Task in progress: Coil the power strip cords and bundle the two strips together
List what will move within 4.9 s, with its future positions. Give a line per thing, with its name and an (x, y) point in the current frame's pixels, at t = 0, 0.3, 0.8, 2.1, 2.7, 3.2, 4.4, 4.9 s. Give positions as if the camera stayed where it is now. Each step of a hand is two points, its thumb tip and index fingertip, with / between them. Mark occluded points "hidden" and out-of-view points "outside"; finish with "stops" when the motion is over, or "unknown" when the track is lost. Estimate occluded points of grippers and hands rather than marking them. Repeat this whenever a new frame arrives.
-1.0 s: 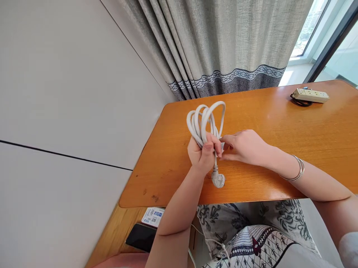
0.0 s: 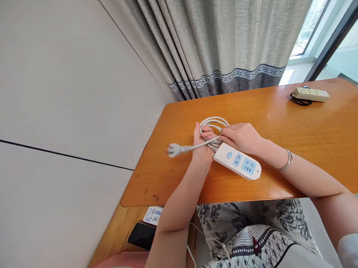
white power strip with blue sockets and white cord: (237, 162) (237, 160) (234, 161) (229, 169) (229, 172) (235, 159) (227, 139) (231, 122)
left hand: (196, 121)/(202, 129) (196, 120)/(203, 129) (196, 120)/(204, 128) (208, 120)/(220, 123) (210, 123)/(212, 130) (201, 120)/(204, 130) (189, 119)/(192, 123) (208, 121)/(211, 127)
right hand: (217, 137)/(223, 141) (218, 135)/(224, 142) (219, 140)/(224, 144) (231, 107)/(234, 125) (227, 108)/(232, 127) (234, 109)/(226, 122) (236, 150)/(234, 139) (236, 111)/(235, 111)

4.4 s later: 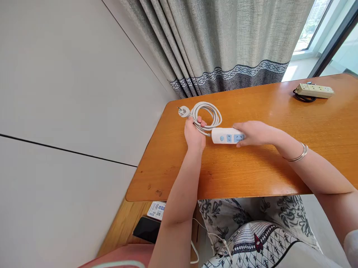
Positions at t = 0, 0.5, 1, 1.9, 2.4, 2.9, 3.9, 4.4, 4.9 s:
white power strip with blue sockets and white cord: (228, 136) (233, 118) (231, 117) (227, 116) (229, 118) (227, 120) (226, 123) (227, 123) (227, 126)
left hand: (190, 116)/(193, 120) (209, 118)/(212, 124) (210, 115)/(217, 114) (208, 122)/(210, 127) (200, 122)/(213, 120) (195, 118)/(208, 129) (198, 111)/(211, 116) (199, 111)/(214, 118) (207, 115)/(219, 120)
right hand: (237, 147)/(235, 136) (238, 107)/(236, 108) (234, 111)/(233, 114) (230, 115)/(228, 115) (232, 119)/(231, 117) (229, 122)/(228, 120) (228, 125)/(227, 120) (228, 125)/(227, 121) (230, 127)/(229, 124)

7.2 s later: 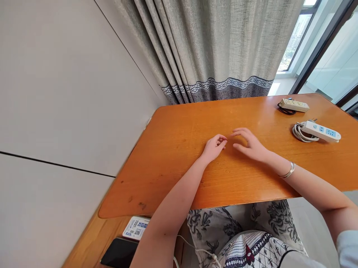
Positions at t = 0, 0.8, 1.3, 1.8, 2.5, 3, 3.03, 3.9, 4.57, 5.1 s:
white power strip with blue sockets and white cord: (321, 132) (321, 132) (321, 132) (321, 132) (321, 132) (321, 132) (321, 132) (313, 128) (251, 139) (257, 135)
left hand: (226, 142)/(226, 141) (226, 148)/(228, 144) (226, 148)/(228, 145) (213, 133)/(220, 136) (212, 132)/(221, 136) (214, 133)/(220, 135) (214, 133)/(220, 135) (216, 133)/(221, 135) (228, 142)/(224, 138) (209, 132)/(211, 132)
right hand: (234, 145)/(230, 138) (230, 161)/(224, 145) (229, 161)/(224, 145) (234, 148)/(231, 144) (232, 152)/(229, 149) (233, 152)/(229, 150) (233, 152)/(229, 149) (303, 119)/(313, 126) (245, 134)/(245, 134) (252, 130)/(251, 128)

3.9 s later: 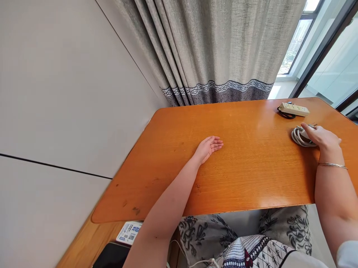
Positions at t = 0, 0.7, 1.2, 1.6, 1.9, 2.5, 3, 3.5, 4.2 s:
white power strip with blue sockets and white cord: (313, 133) (249, 144) (255, 140) (271, 131) (279, 128) (271, 130) (276, 127) (298, 120) (308, 125)
left hand: (214, 136)/(219, 139) (226, 146)/(222, 141) (208, 135)/(209, 135) (180, 130)/(186, 129) (160, 135)/(172, 132) (210, 139)/(207, 137) (203, 132)/(200, 128) (188, 126)/(182, 124) (144, 133)/(137, 136)
right hand: (303, 124)/(313, 131) (244, 138)/(243, 138) (251, 134)/(249, 132) (272, 122)/(266, 124) (276, 122)/(277, 118) (267, 127)/(271, 120) (271, 125)/(277, 116) (291, 119)/(303, 113) (299, 130)/(308, 123)

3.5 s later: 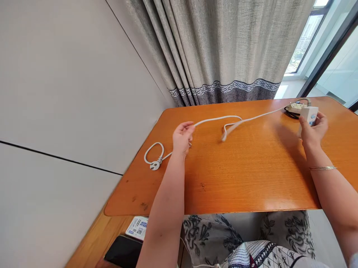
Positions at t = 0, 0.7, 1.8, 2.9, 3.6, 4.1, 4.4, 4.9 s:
white power strip with blue sockets and white cord: (308, 119) (318, 125) (338, 129) stops
cream power strip with black cord: (298, 108) (298, 108) (298, 108) (287, 98) hidden (255, 116) (293, 129) (340, 142)
left hand: (194, 126)/(188, 124) (152, 132)/(146, 135) (184, 130)/(182, 126) (203, 135)/(208, 135) (235, 145)/(226, 129) (214, 131)/(216, 135) (199, 136)/(198, 135) (180, 128)/(179, 126)
right hand: (299, 119)/(313, 113) (308, 131)/(318, 123) unknown

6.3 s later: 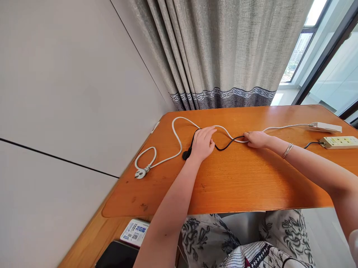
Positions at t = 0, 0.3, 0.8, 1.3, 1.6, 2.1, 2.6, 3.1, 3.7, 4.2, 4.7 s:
white power strip with blue sockets and white cord: (327, 127) (316, 122) (285, 139) (257, 152) (241, 152) (239, 155) (226, 152) (227, 154) (217, 150) (214, 153) (207, 158)
cream power strip with black cord: (341, 142) (341, 142) (299, 153) (278, 154) (270, 152) (253, 165) (233, 167) (234, 172) (223, 168) (227, 174) (232, 184)
left hand: (210, 141)/(216, 130) (206, 143)/(208, 127) (213, 141)/(213, 129) (223, 150)/(233, 142) (231, 146)/(232, 139) (233, 155)/(231, 161) (218, 142)/(216, 147) (218, 147)/(213, 153) (201, 121)/(201, 135) (204, 122)/(209, 138) (214, 132)/(213, 143)
right hand: (249, 142)/(246, 139) (250, 135)/(251, 138) (232, 88)/(253, 99) outside/(237, 29) outside outside/(265, 3) (300, 58)/(293, 68) (294, 67)/(296, 71) (282, 124)/(276, 124) (244, 175)/(230, 180) (180, 125)/(189, 116)

